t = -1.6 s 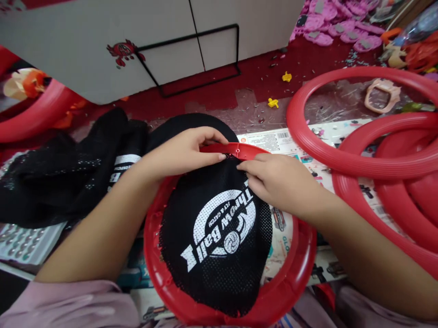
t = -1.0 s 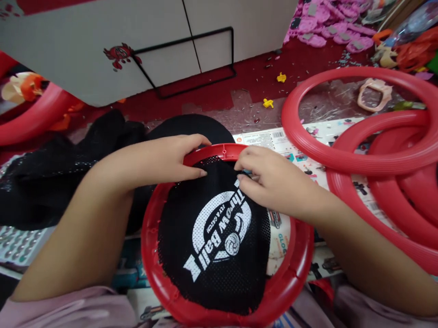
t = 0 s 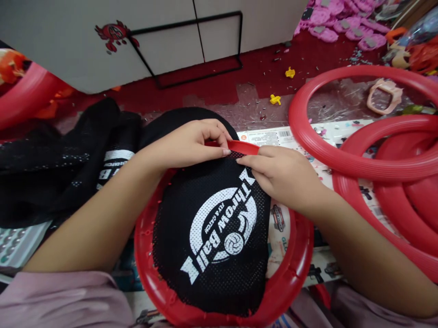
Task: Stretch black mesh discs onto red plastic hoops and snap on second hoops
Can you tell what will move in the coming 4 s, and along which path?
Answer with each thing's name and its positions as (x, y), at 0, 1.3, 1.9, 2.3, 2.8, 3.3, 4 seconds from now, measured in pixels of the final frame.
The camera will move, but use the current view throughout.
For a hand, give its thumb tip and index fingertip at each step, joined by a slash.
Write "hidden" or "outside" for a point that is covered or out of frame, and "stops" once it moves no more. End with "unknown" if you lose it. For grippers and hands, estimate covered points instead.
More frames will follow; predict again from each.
red plastic hoop: (224, 235) (227, 231) (231, 237) (231, 237) (231, 234) (232, 233) (235, 237)
black mesh disc with logo: (214, 231) (218, 228) (227, 233) (226, 234) (226, 230) (228, 230) (233, 231)
left hand: (228, 153)/(225, 157) (230, 149)/(224, 153) (212, 149)/(211, 153) (230, 163)/(228, 159) (227, 150)/(223, 154) (225, 148)/(222, 152) (227, 145)/(229, 134)
right hand: (255, 165)/(241, 164) (255, 167)/(242, 163) (254, 174)/(261, 177) (250, 168)/(243, 163) (244, 171)/(231, 168) (251, 171)/(238, 163) (255, 156)/(257, 161)

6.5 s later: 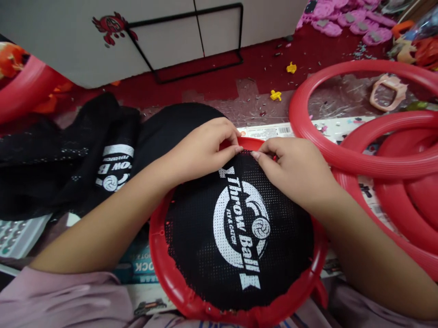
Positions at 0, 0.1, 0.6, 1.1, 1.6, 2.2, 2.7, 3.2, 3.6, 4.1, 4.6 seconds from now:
red plastic hoop: (238, 231) (238, 230) (238, 232) (235, 231) (235, 230) (240, 225) (244, 249) (244, 238) (252, 234) stops
black mesh disc with logo: (240, 228) (240, 227) (239, 228) (240, 226) (239, 225) (242, 215) (244, 242) (245, 230) (253, 225) stops
left hand: (240, 149)/(235, 153) (238, 146)/(233, 151) (238, 147)/(232, 153) (238, 148)/(232, 152) (238, 148)/(232, 152) (221, 142)/(215, 147) (221, 154)/(223, 155) (236, 148)/(231, 154) stops
right hand: (259, 154)/(259, 165) (259, 152)/(260, 163) (262, 155)/(263, 164) (267, 149)/(267, 159) (267, 146)/(266, 156) (269, 164)/(278, 167) (262, 175)/(266, 178) (268, 154)/(267, 163) (270, 148)/(270, 155) stops

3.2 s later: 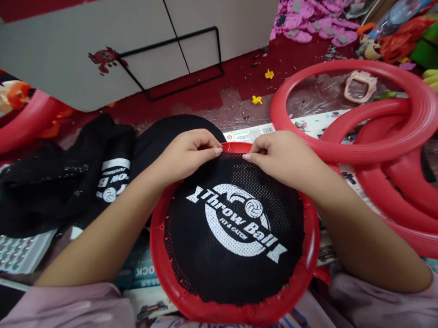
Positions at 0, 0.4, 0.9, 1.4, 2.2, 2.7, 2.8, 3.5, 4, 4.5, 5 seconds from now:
black mesh disc with logo: (235, 226) (243, 221) (243, 221) (243, 222) (241, 222) (237, 224) (238, 223) (241, 222) (241, 223) (228, 229) (228, 229)
left hand: (221, 151)/(217, 157) (219, 148)/(216, 155) (220, 149)/(218, 155) (223, 150)/(217, 157) (223, 154)/(228, 152) (229, 157)/(231, 152) (230, 157)/(232, 154) (233, 148)/(227, 154) (234, 149)/(229, 156) (207, 156)/(200, 161) (234, 153)/(230, 158)
right hand: (250, 154)/(252, 161) (253, 148)/(254, 155) (254, 149)/(255, 155) (255, 148)/(257, 155) (253, 146)/(259, 154) (261, 144)/(262, 152) (254, 147)/(253, 153) (245, 146)/(245, 153) (251, 146)/(250, 153) (260, 160)/(260, 163) (263, 157)/(260, 161)

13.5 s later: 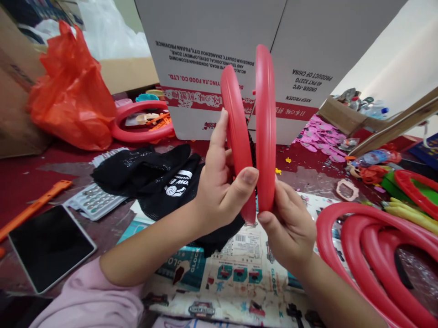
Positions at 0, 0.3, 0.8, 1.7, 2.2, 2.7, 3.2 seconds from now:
red plastic hoop: (238, 146) (238, 146) (234, 140) (235, 150) (237, 157) (258, 169) (249, 176)
black mesh disc with logo: (252, 153) hidden hidden hidden hidden (270, 167) (260, 191)
red plastic hoop: (266, 132) (255, 142) (254, 142) (255, 145) (254, 157) (270, 171) (254, 186)
left hand: (256, 169)/(226, 112) (255, 170)/(234, 111) (254, 171)/(234, 104) (258, 167)/(228, 112) (250, 169)/(232, 113) (256, 174)/(238, 159) (205, 215)/(214, 179)
right hand: (260, 214)/(263, 178) (257, 217)/(256, 180) (253, 224)/(255, 181) (251, 219)/(245, 180) (226, 239)/(244, 180) (212, 234)/(247, 185) (281, 204)/(337, 160)

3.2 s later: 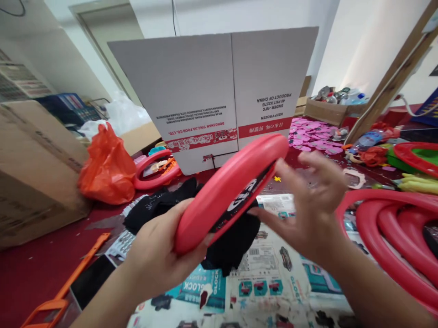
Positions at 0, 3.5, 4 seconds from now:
red plastic hoop: (231, 191) (204, 223) (223, 216)
black mesh disc with logo: (241, 200) (213, 206) hidden
red plastic hoop: (236, 198) (205, 211) (224, 203)
right hand: (254, 206)/(267, 169) (230, 242)/(230, 207) (257, 217)/(254, 193)

